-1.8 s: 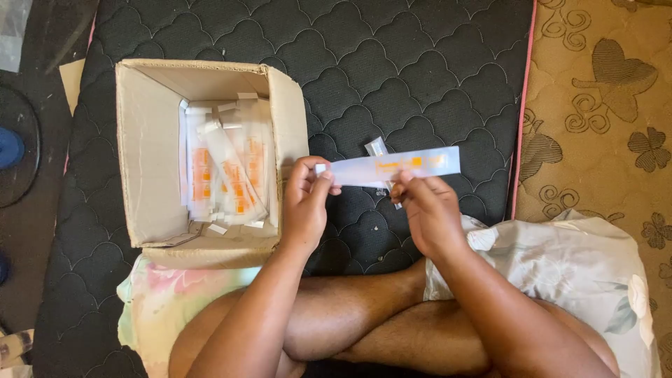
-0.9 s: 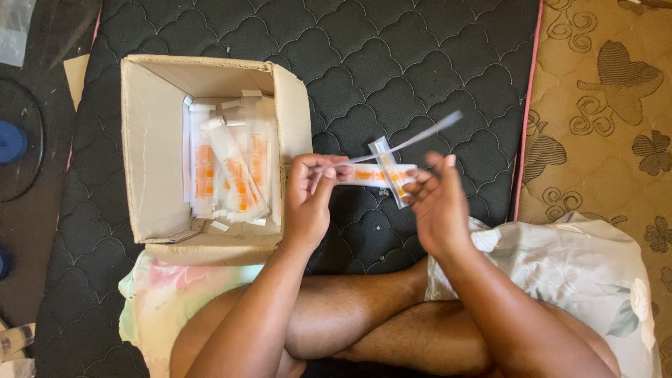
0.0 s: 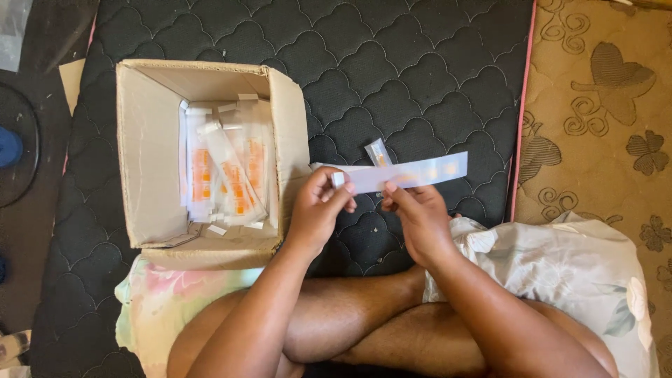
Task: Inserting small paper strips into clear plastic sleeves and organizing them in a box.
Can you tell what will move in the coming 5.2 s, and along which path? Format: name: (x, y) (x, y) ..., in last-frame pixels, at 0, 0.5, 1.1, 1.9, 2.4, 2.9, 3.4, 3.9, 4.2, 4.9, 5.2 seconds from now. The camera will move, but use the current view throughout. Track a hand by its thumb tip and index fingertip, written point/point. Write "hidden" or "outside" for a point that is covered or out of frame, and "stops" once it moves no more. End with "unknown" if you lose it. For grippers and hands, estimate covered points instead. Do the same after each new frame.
clear plastic sleeve with orange print: (401, 174) (378, 168) (344, 184) (349, 207) (317, 203) (348, 201) (408, 180) (400, 165) (384, 158) (364, 169) (342, 192)
left hand: (353, 184)/(349, 180) (324, 172)/(322, 168) (325, 170)/(330, 171) (342, 178)/(342, 188) (301, 158)/(306, 170) (321, 163)/(338, 149) (369, 192)/(370, 195) (334, 176)/(336, 181) (314, 171)/(314, 173) (311, 173)/(308, 174) (315, 185)/(314, 188)
right hand: (388, 185)/(390, 188) (449, 163)/(451, 160) (423, 172)/(428, 162) (359, 216)/(359, 217) (343, 268)/(341, 264) (335, 269)/(333, 263) (382, 192)/(379, 208) (419, 172)/(408, 178) (452, 160)/(440, 165) (431, 201)/(436, 185) (422, 267)/(413, 248)

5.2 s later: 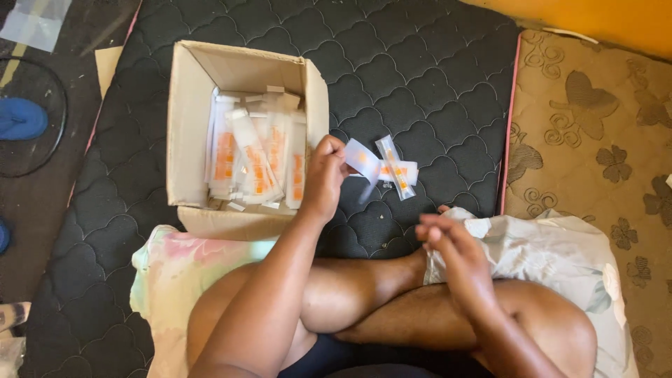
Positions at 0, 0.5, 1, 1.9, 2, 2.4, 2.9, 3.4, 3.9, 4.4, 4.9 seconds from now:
clear plastic sleeve with orange print: (365, 165) (375, 186) (391, 196) (363, 192) (363, 193) (410, 174) (410, 168) (407, 163) (410, 164) (409, 157) (422, 161)
left hand: (342, 158)/(341, 160) (358, 164)/(361, 166) (386, 172)/(386, 180) (346, 133)/(347, 141) (345, 136)/(346, 142) (383, 165)/(381, 161) (381, 176)/(381, 162) (352, 164)/(356, 154) (354, 168)/(356, 164) (356, 159)/(358, 156) (374, 178)/(381, 172)
right hand: (433, 232)/(424, 219) (425, 221)/(426, 207) (403, 171)/(401, 188) (363, 245)/(364, 250) (363, 244)/(363, 250) (393, 184)/(396, 202) (408, 177)/(405, 189) (477, 163)/(454, 152) (475, 163)/(457, 161) (473, 153)/(456, 162) (421, 169)/(405, 179)

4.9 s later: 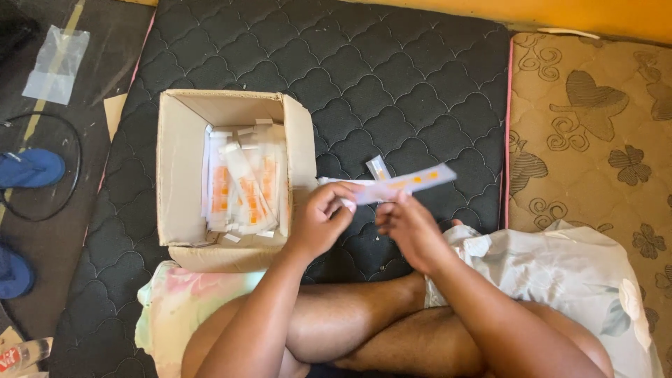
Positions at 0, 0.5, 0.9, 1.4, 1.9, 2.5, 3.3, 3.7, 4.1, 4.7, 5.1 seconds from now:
clear plastic sleeve with orange print: (401, 186) (409, 200) (380, 181) (374, 178) (367, 212) (334, 218) (388, 194) (391, 189) (386, 174) (376, 175) (371, 222)
left hand: (351, 208)/(356, 202) (367, 209)/(363, 202) (331, 186)/(327, 185) (323, 181)/(320, 181) (367, 204)/(368, 208) (320, 170)/(323, 176) (363, 200)/(365, 207) (357, 200)/(356, 215) (326, 188)/(328, 201) (316, 180)/(325, 184) (369, 208)/(368, 224)
right hand: (403, 193)/(390, 202) (376, 204)/(377, 211) (413, 185)/(418, 182) (424, 183)/(427, 174) (375, 210)/(373, 215) (349, 255)/(347, 249) (377, 207)/(372, 226) (390, 199)/(385, 208) (441, 173)/(438, 182) (424, 180)/(426, 173) (377, 208)/(373, 219)

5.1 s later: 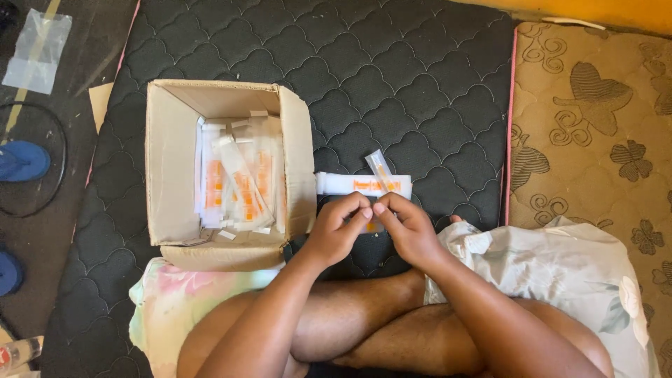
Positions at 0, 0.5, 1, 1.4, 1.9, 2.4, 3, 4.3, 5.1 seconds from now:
clear plastic sleeve with orange print: (372, 220) (353, 225) (337, 241) (335, 241) (390, 199) (392, 190) (375, 173) (364, 187) (361, 187)
narrow folded plastic packet: (383, 176) (383, 176) (383, 176) (383, 176) (383, 176) (383, 176) (383, 176) (383, 176) (376, 193)
left hand: (370, 207)/(368, 222) (349, 190)/(352, 200) (324, 176)/(326, 186) (320, 173)/(320, 187) (350, 186)/(358, 186) (357, 196)/(357, 189) (319, 177)/(321, 172) (358, 230)/(345, 198) (365, 229)/(351, 199)
right hand: (378, 206)/(373, 217) (360, 222)/(362, 233) (342, 274)/(342, 279) (346, 291)/(344, 293) (373, 211)/(371, 226) (385, 199)/(380, 211) (444, 173)/(439, 164) (398, 208)/(415, 183) (389, 208)/(390, 196)

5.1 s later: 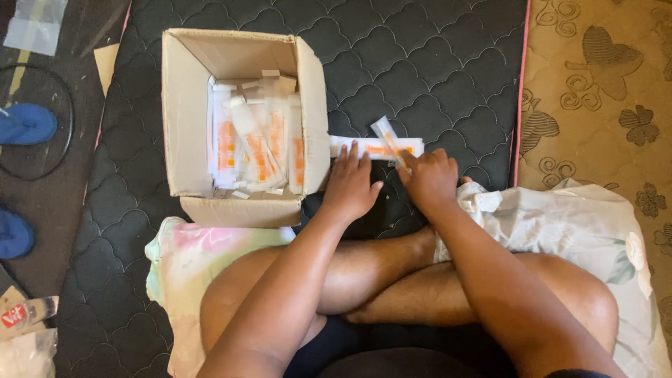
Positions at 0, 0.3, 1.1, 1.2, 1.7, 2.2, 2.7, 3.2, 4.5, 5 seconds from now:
clear plastic sleeve with orange print: hidden hidden (274, 117) (253, 119) (364, 142) (404, 158) (416, 146) (390, 129) (393, 166) (373, 168)
left hand: (381, 183)/(366, 155) (289, 110)/(285, 85) (167, 104)/(184, 101) (175, 106)/(190, 104) (333, 133)/(329, 133) (389, 154)/(384, 156) (379, 150)/(376, 148) (350, 137)/(348, 137) (396, 144)/(386, 165) (364, 125)/(365, 141)
right hand: (403, 166)/(404, 155) (352, 163)/(350, 152) (269, 149)/(275, 144) (253, 132)/(262, 131) (392, 146)/(400, 127) (384, 168)/(378, 175) (395, 150)/(393, 149) (447, 136)/(442, 131) (400, 151)/(397, 162) (380, 168)/(380, 179)

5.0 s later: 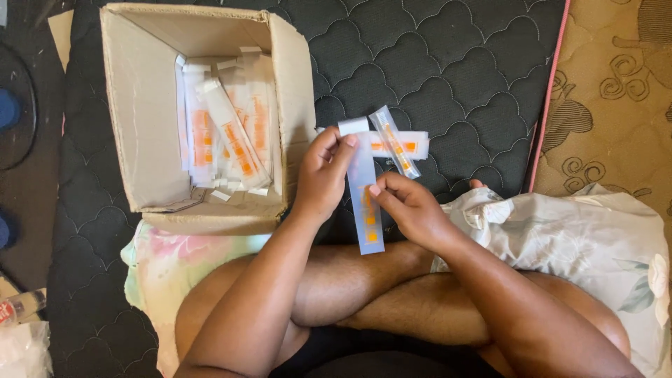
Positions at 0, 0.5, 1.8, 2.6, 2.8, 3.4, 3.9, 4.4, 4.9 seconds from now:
clear plastic sleeve with orange print: (362, 187) (346, 175) (412, 149) (408, 126) (408, 126) (377, 172) (379, 181) (352, 196) (351, 201)
left hand: (353, 136)/(354, 154) (331, 119)/(334, 137) (364, 159)/(365, 170) (327, 134)/(330, 133) (326, 132)/(327, 132) (365, 151)/(368, 151) (374, 157)/(376, 163) (334, 129)/(338, 134) (338, 129)/(341, 135)
right hand: (371, 186)/(370, 199) (360, 246)/(359, 246) (416, 155)/(405, 166) (462, 132)/(455, 145) (460, 132)/(454, 147) (414, 158)/(412, 144) (391, 171)/(391, 184) (352, 225)/(351, 225) (353, 248)/(348, 252)

